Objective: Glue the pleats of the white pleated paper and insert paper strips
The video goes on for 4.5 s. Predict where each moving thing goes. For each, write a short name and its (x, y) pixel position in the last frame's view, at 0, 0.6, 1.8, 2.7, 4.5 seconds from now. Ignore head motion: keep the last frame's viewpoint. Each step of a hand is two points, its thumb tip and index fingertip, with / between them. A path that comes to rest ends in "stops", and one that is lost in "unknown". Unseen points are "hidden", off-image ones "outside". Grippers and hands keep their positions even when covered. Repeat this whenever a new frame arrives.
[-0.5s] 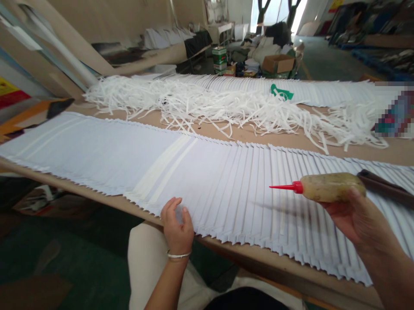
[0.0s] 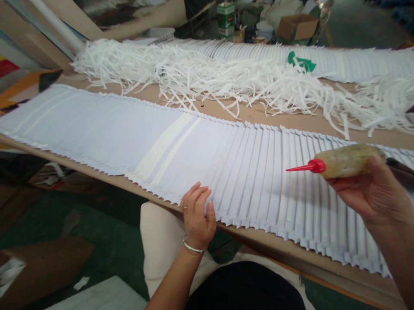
glue squeeze bottle with red nozzle: (346, 162) (345, 166) (320, 116) (315, 117) hidden
left hand: (208, 205)/(211, 193) (248, 217)/(248, 195) (195, 197)/(195, 178) (196, 197)/(195, 179) (197, 197)/(197, 181)
right hand: (365, 154)/(362, 150) (361, 157)/(356, 154) (320, 111)/(328, 107) (313, 112)/(320, 109) unknown

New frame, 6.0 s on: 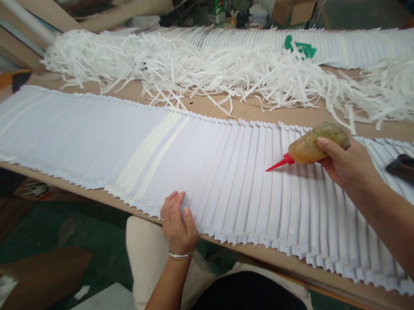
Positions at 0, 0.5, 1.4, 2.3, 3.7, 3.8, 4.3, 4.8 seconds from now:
glue squeeze bottle with red nozzle: (317, 144) (321, 138) (327, 127) (302, 111) (304, 207) (310, 208) (318, 117) (297, 111)

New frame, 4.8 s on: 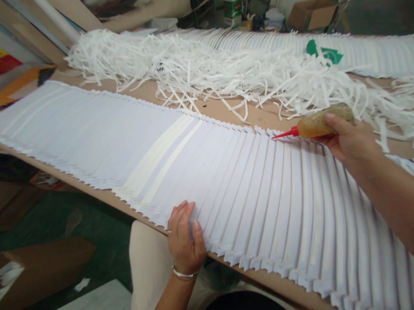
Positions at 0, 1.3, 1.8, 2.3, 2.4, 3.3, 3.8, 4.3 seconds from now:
glue squeeze bottle with red nozzle: (323, 122) hidden (354, 233) (320, 124) (313, 122) (312, 167) (306, 221) (344, 171)
left hand: (195, 223)/(194, 204) (181, 226)/(185, 207) (155, 194)/(157, 180) stops

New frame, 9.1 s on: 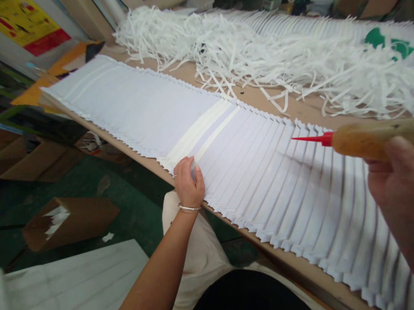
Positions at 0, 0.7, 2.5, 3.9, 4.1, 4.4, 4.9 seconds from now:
glue squeeze bottle with red nozzle: hidden (333, 115) (355, 132) (306, 160) (300, 174) (285, 206) (342, 111)

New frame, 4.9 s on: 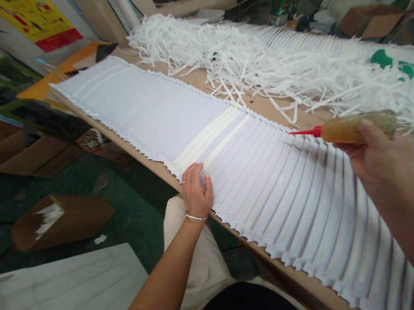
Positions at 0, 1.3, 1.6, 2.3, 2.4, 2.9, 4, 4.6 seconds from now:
glue squeeze bottle with red nozzle: (356, 128) (311, 167) (293, 194) (332, 133) (338, 123) (320, 124) (282, 192) (339, 130)
left hand: (207, 176)/(205, 164) (207, 176)/(205, 164) (207, 176)/(206, 165) (207, 177)/(205, 165) (207, 177)/(204, 165) (207, 177)/(205, 164) (184, 165)/(184, 156) (164, 147)/(162, 142)
right hand: (351, 127)/(366, 122) (311, 162)/(320, 158) (292, 197)/(302, 184) unknown

